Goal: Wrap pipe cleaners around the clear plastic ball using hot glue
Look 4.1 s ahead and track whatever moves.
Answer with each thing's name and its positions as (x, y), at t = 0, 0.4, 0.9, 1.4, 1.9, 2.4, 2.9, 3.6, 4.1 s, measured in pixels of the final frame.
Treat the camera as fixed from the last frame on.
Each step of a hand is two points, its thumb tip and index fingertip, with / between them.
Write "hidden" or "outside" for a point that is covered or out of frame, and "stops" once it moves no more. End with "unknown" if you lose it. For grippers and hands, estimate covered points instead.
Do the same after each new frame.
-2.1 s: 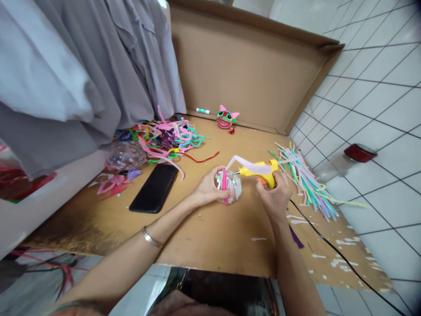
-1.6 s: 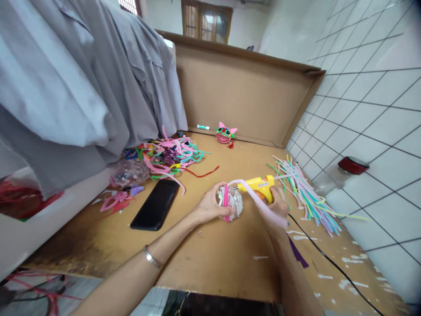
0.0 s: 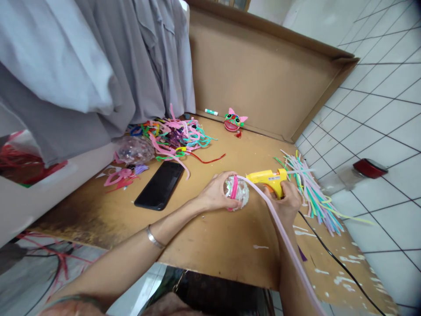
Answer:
long light pink pipe cleaner: (281, 228) (280, 223) (284, 223) (291, 227) (290, 229) (290, 229) (287, 231) (285, 231) (267, 243)

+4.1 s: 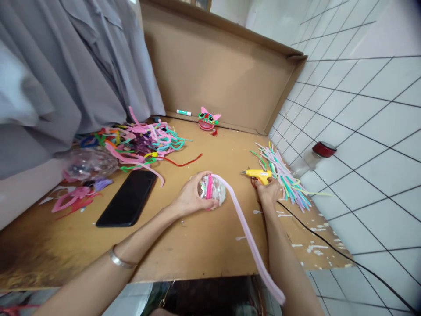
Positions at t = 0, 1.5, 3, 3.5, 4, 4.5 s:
long light pink pipe cleaner: (247, 232) (268, 220) (262, 220) (255, 226) (247, 234) (247, 236)

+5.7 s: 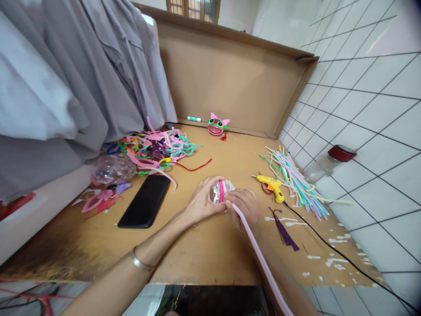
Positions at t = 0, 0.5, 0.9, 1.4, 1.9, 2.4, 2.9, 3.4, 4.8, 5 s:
long light pink pipe cleaner: (255, 245) (253, 246) (254, 246) (270, 243) (268, 242) (275, 233) (269, 241) (270, 241) (267, 237) (251, 237)
right hand: (229, 202)/(223, 199) (229, 202)/(222, 199) (229, 201)/(222, 199) (232, 201)/(225, 199) (231, 201)/(224, 199) (232, 199)/(225, 200) (230, 201)/(223, 200) (230, 200)/(223, 199) (232, 200)/(225, 196) (231, 197)/(229, 188)

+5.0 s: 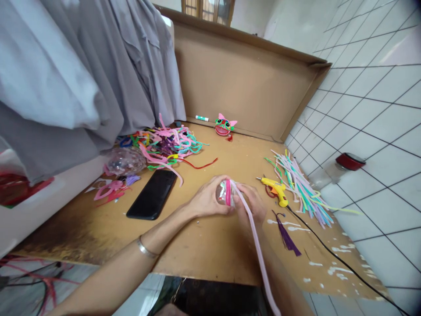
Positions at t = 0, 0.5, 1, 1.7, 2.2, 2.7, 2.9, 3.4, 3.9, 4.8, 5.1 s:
long light pink pipe cleaner: (255, 237) (270, 228) (249, 237) (266, 220) (270, 228) (279, 229) (246, 237) (259, 242) (264, 240) (255, 240) (257, 240)
right hand: (236, 196)/(235, 188) (244, 198)/(244, 189) (249, 202)/(249, 194) (246, 205)/(245, 198) (250, 200)/(247, 197) (249, 216)/(237, 206) (235, 205)/(236, 190) (236, 192)/(232, 187) (237, 195)/(232, 193) (234, 198)/(229, 195) (235, 197)/(229, 194)

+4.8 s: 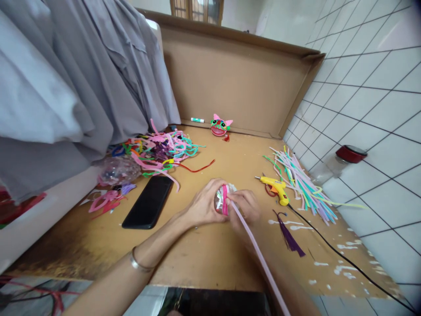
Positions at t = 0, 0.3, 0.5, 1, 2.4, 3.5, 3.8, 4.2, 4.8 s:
long light pink pipe cleaner: (255, 244) (256, 245) (251, 246) (243, 224) (254, 206) (276, 207) (273, 212) (272, 213) (275, 209)
yellow hot glue gun: (276, 186) (276, 186) (276, 186) (276, 186) (274, 176) (258, 176) stops
left hand: (227, 216)/(229, 186) (227, 216)/(229, 187) (228, 216)/(230, 188) (229, 208)/(223, 183) (230, 204)/(222, 180) (233, 208)/(226, 180) stops
right hand: (231, 201)/(225, 198) (232, 200)/(226, 197) (231, 199)/(226, 196) (240, 194)/(235, 185) (267, 181)/(276, 181) (254, 186)/(262, 182) stops

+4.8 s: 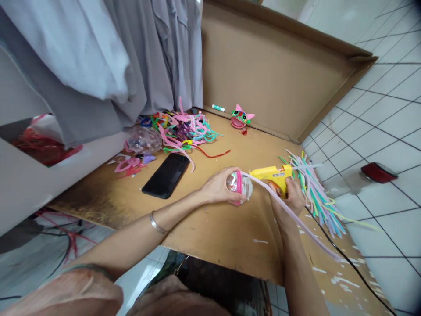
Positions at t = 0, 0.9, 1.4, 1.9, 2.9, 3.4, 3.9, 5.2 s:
long light pink pipe cleaner: (287, 209) (285, 210) (281, 214) (278, 210) (283, 214) (279, 214) (269, 219) (297, 213)
yellow hot glue gun: (275, 175) (276, 175) (275, 174) (276, 175) (275, 174) (287, 175) (285, 187) (290, 188)
right hand: (272, 184)/(277, 183) (272, 183)/(278, 183) (272, 183)/(276, 184) (274, 184)/(278, 184) (273, 184)/(277, 183) (280, 182)/(282, 184) (284, 188)/(290, 192) (256, 189)/(249, 184)

